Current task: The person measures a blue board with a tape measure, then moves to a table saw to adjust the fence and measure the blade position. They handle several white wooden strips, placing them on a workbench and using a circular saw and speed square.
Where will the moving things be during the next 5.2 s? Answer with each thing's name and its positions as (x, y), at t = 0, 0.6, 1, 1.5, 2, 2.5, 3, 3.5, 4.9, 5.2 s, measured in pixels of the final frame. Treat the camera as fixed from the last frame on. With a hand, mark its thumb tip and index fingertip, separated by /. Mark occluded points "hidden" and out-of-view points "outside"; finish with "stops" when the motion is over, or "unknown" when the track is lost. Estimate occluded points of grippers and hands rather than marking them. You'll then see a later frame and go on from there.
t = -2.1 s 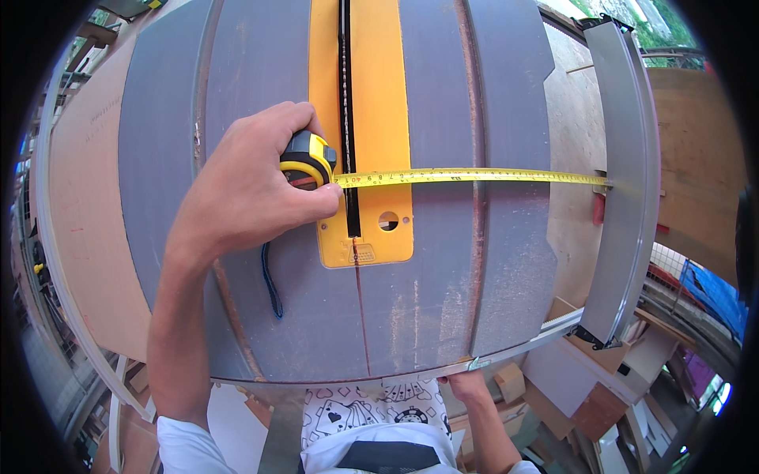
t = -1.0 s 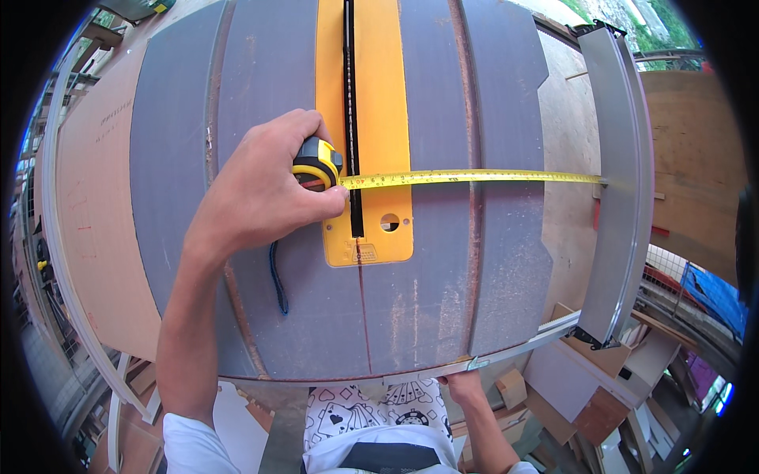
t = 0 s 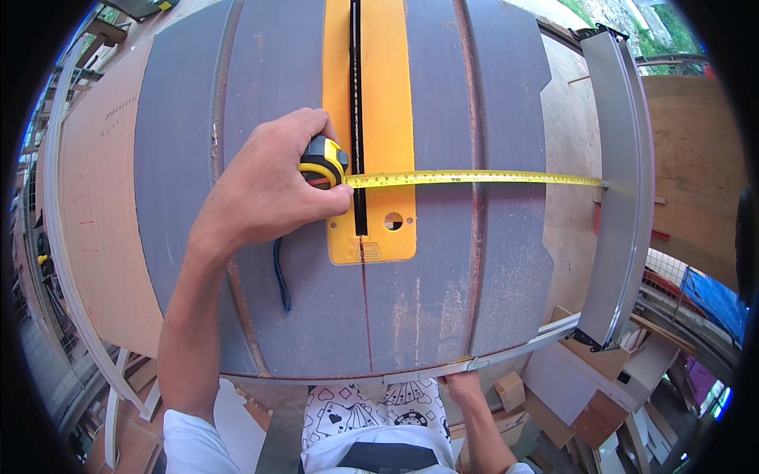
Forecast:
yellow and black tape measure: (323, 164) (323, 165) (321, 163) (322, 163) (302, 268) (175, 331) (173, 322) (174, 324) (228, 429) (261, 462)
left hand: (342, 189)/(322, 156) (347, 189)/(320, 160) (345, 189)/(322, 158) (342, 189)/(322, 156) (315, 277)/(298, 250) (180, 317)/(170, 318) (170, 306)/(168, 309) (163, 310)/(168, 310) (232, 425)/(221, 422) (255, 457)/(255, 451)
right hand: (434, 363)/(439, 366) (434, 363)/(439, 367) (436, 360)/(438, 365) (434, 364)/(437, 364) (429, 366)/(438, 346) (513, 292)/(511, 273) (491, 274)/(485, 261) (476, 234)/(479, 239) (538, 346)/(561, 331) (590, 306)/(603, 293)

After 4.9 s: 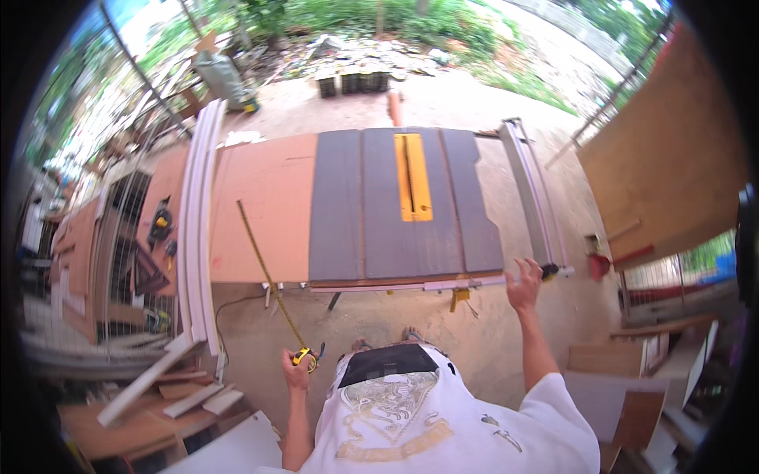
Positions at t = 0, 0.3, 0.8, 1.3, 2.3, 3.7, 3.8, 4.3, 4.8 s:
yellow and black tape measure: (304, 359) (318, 401) (330, 331) (283, 322) (228, 354) (283, 452) stops
left hand: (310, 353)/(300, 353) (315, 390)/(315, 390) (314, 328)/(319, 317) (265, 307)/(272, 302) (135, 316)/(149, 312) (325, 453)/(321, 454) (322, 453)/(316, 455) (313, 451)/(302, 450) (309, 452)/(307, 448)
right hand: (510, 277)/(517, 262) (542, 261)/(547, 252) (320, 323)/(311, 314) (286, 301)/(282, 305) (251, 347)/(253, 340) (281, 461)/(288, 452) (289, 463)/(288, 453) (275, 458)/(282, 450) (282, 468)/(287, 453)

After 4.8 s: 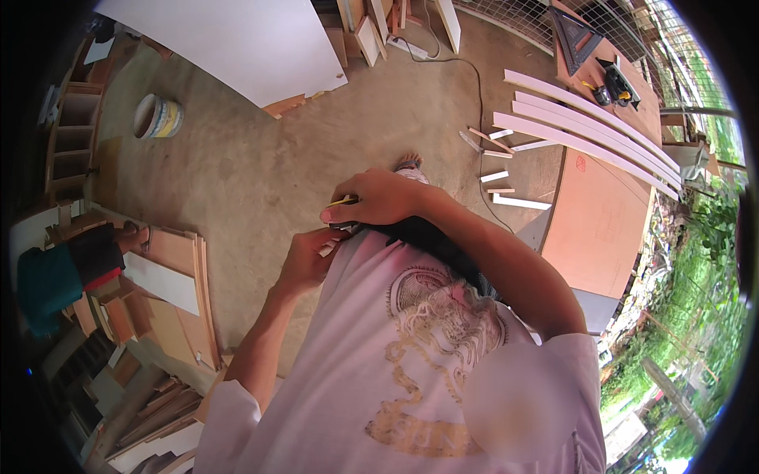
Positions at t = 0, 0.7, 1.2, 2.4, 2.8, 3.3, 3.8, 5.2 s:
yellow and black tape measure: (343, 213) (328, 221) (332, 231) hidden hidden hidden hidden hidden
bundle of white wooden strips: (596, 130) (596, 130) (596, 130) (596, 130) (603, 150) (603, 141) (598, 138) (611, 130)
left hand: (345, 244)/(350, 239) (342, 236)/(341, 242) (344, 244)/(340, 246) (476, 59)/(468, 59) (546, 119)/(535, 116) (536, 115)/(538, 110) (528, 106)/(532, 91) (563, 108)/(569, 87)
right hand: (328, 216)/(343, 206) (318, 229)/(349, 216) (326, 243)/(347, 219) (534, 139)/(520, 155) (536, 142)/(525, 143) (520, 127)/(514, 127) (526, 122)/(516, 120) (588, 126)/(573, 103)

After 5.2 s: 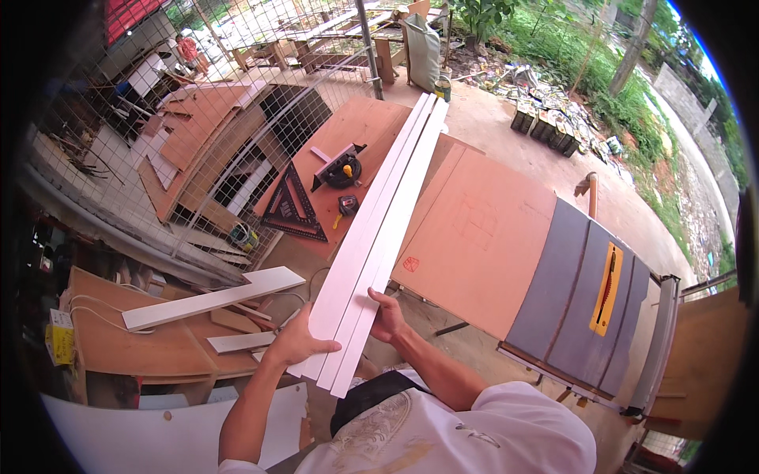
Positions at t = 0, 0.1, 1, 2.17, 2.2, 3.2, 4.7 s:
bundle of white wooden strips: (377, 237) (381, 235) (356, 267) (194, 396) (194, 397) (227, 404) (245, 392)
left hand: (343, 345)/(329, 308) (343, 349)/(324, 313) (328, 395)/(294, 353) outside outside (231, 455)/(219, 441) (195, 374)/(232, 385)
right hand: (366, 292)/(347, 289) (363, 292)/(346, 290) (349, 328)/(332, 317) (226, 454)/(205, 446) (226, 453)/(205, 446) (241, 399)/(232, 405) (262, 373)/(258, 382)

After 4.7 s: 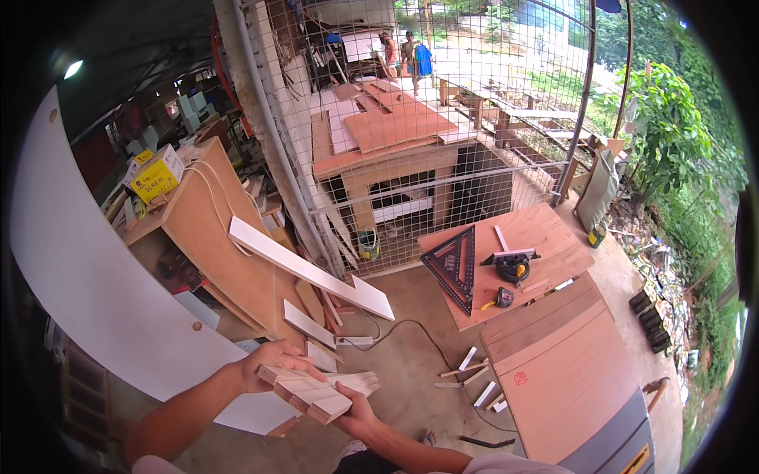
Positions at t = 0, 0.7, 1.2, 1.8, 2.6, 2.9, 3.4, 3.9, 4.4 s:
bundle of white wooden strips: (323, 391) (310, 365) (312, 354) (388, 285) (262, 265) (250, 265) (256, 272) (261, 283) (261, 283)
left hand: (296, 345)/(322, 380) (320, 379)/(303, 343) (335, 351)/(300, 309) (355, 280)/(332, 241) (255, 242)/(237, 228) (251, 256)/(231, 256) (252, 311)/(243, 313) (249, 338)/(243, 339) (228, 359)/(226, 361)
right hand: (338, 382)/(323, 383) (329, 358)/(322, 374) (306, 360)/(308, 315) (331, 312)/(339, 273) (258, 284)/(249, 249) (242, 281)/(239, 243) (241, 278)/(248, 236) (241, 232)/(249, 226) (274, 253)/(281, 251)

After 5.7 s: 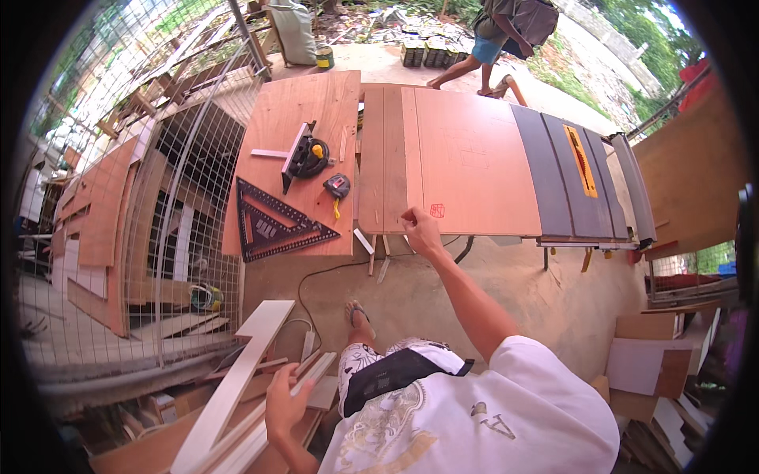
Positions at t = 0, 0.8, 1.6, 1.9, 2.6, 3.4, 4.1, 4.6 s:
black miter gauge with yellow knob: (307, 156) (306, 159) (182, 250) (198, 356) (234, 377) (275, 442) outside (595, 444)
black triangular speed square: (273, 225) (273, 225) (273, 225) (273, 225) (264, 222) hidden hidden outside
left hand: (312, 386)/(296, 369) (290, 162)/(274, 158) (173, 266)/(174, 267) (201, 365)/(203, 364) (250, 402)/(241, 402) (302, 471)/outside outside (607, 437)/(609, 436)
right hand: (405, 224)/(405, 219) (379, 237)/(382, 239) (316, 151)/(321, 148) (334, 205)/(323, 191) (304, 248)/(301, 232) (308, 201)/(302, 190) (379, 433)/(372, 431) outside

